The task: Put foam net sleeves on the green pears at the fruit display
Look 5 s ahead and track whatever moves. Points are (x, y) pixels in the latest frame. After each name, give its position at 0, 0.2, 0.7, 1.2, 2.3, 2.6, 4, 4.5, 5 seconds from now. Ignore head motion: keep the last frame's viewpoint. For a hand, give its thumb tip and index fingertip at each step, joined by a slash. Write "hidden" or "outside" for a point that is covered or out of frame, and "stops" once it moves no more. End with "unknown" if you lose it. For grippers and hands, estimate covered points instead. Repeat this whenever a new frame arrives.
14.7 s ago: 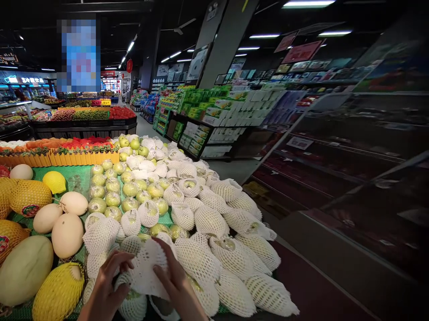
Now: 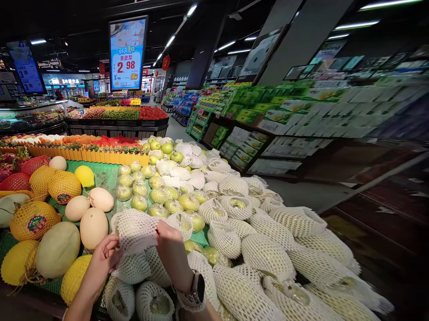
large green fruit in white foam net: (135, 232) (135, 236) (137, 238) (142, 242) (137, 251) (139, 252) (155, 255) (150, 255) (145, 257)
left hand: (127, 249)/(122, 248) (133, 262)/(126, 262) (142, 270)/(135, 268) (121, 248)/(120, 250) (121, 239)/(123, 234) (121, 235)/(123, 235) (142, 269)/(138, 270) (123, 259)/(131, 264) (142, 276)/(127, 237)

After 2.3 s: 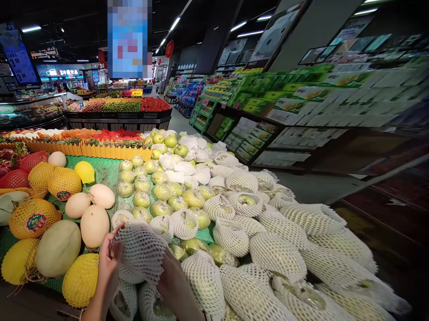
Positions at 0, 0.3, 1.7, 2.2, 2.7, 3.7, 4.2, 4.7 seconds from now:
large green fruit in white foam net: (139, 252) (141, 253) (158, 259) (152, 257) (147, 259) (139, 259) (127, 259) (130, 262)
left hand: (122, 240)/(124, 234) (122, 236)/(124, 235) (144, 273)/(141, 274) (124, 263)/(132, 269) (144, 279)/(128, 238) (116, 254)/(114, 234) unknown
right hand: (147, 258)/(137, 239) (149, 257)/(142, 231) unknown

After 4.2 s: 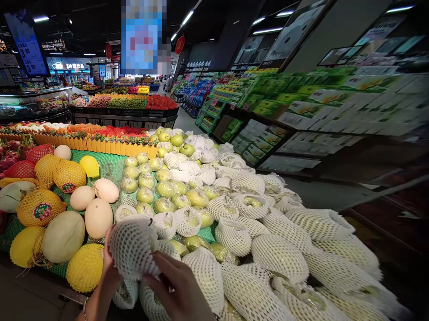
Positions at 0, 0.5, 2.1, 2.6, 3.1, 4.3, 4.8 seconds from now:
large green fruit in white foam net: (134, 249) (135, 253) (122, 249) (143, 241) (126, 257) hidden hidden
small green pear in white foam net: (125, 215) (125, 215) (125, 215) (125, 215) (125, 215) (134, 192) (134, 192)
right hand: (143, 274)/(144, 276) (147, 270)/(152, 224) (127, 283)/(138, 226) (141, 280)/(150, 222) (134, 303)/(133, 229) unknown

